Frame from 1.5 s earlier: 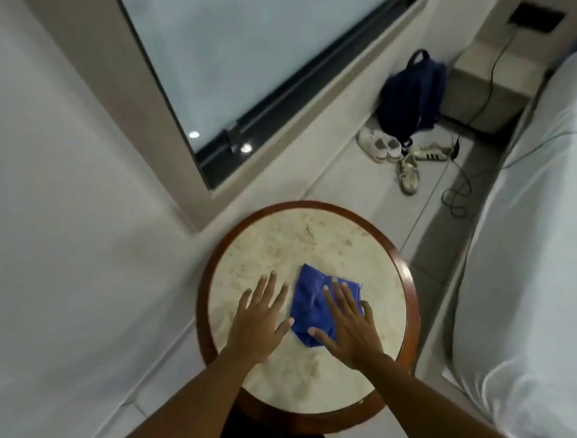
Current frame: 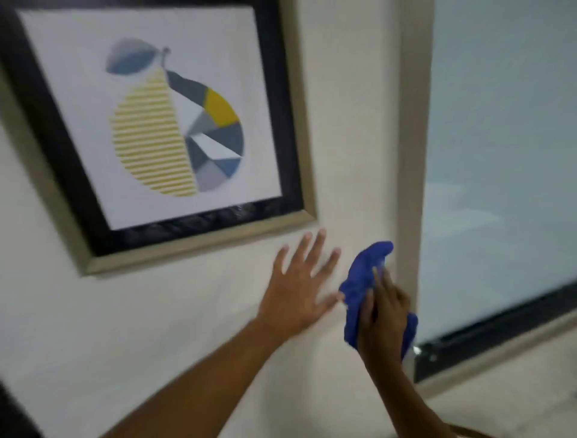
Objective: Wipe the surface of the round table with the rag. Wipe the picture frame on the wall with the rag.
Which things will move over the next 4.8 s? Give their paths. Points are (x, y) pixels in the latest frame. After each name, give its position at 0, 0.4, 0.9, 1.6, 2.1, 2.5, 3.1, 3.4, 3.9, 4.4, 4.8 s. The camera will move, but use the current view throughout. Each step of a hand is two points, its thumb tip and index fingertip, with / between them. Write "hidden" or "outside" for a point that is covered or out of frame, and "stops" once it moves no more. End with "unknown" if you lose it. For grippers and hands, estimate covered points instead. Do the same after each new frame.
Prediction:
blue cleaning rag: (374, 296) (250, 224) (139, 242) (131, 249) (253, 230) (136, 259) (123, 262) (234, 237) (138, 253) (183, 251) (213, 248)
left hand: (329, 284)/(324, 241) (118, 169)/(106, 110) (112, 180)/(101, 119) (114, 182)/(102, 119) (117, 185)/(100, 119) (115, 185)/(98, 118) (118, 186)/(105, 122) (118, 186)/(107, 121) (120, 186)/(110, 124) (121, 188)/(111, 125) (118, 188)/(102, 124)
right hand: (368, 281)/(361, 274) (238, 190)/(279, 191) (103, 217)/(178, 216) (96, 222)/(167, 224) (230, 195)/(283, 200) (94, 233)/(170, 223) (85, 244)/(149, 225) (199, 211)/(264, 204) (96, 242)/(171, 217) (137, 241)/(196, 221) (189, 227)/(249, 213)

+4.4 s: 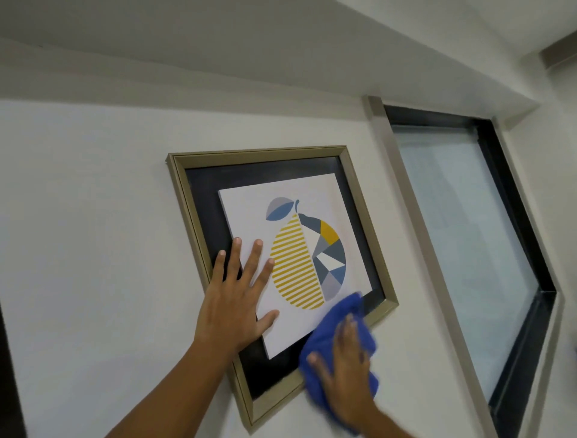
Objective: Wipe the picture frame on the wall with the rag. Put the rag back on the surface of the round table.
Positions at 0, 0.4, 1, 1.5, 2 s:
blue cleaning rag: (338, 357) (349, 350) (282, 412) (539, 419) outside
left hand: (277, 308)/(266, 254) (278, 309)/(269, 254) (297, 319)/(285, 270) (524, 395)/(492, 364) outside
right hand: (302, 358)/(323, 328) (335, 331)/(358, 308) (269, 413)/(276, 372) (537, 411)/(517, 390) outside

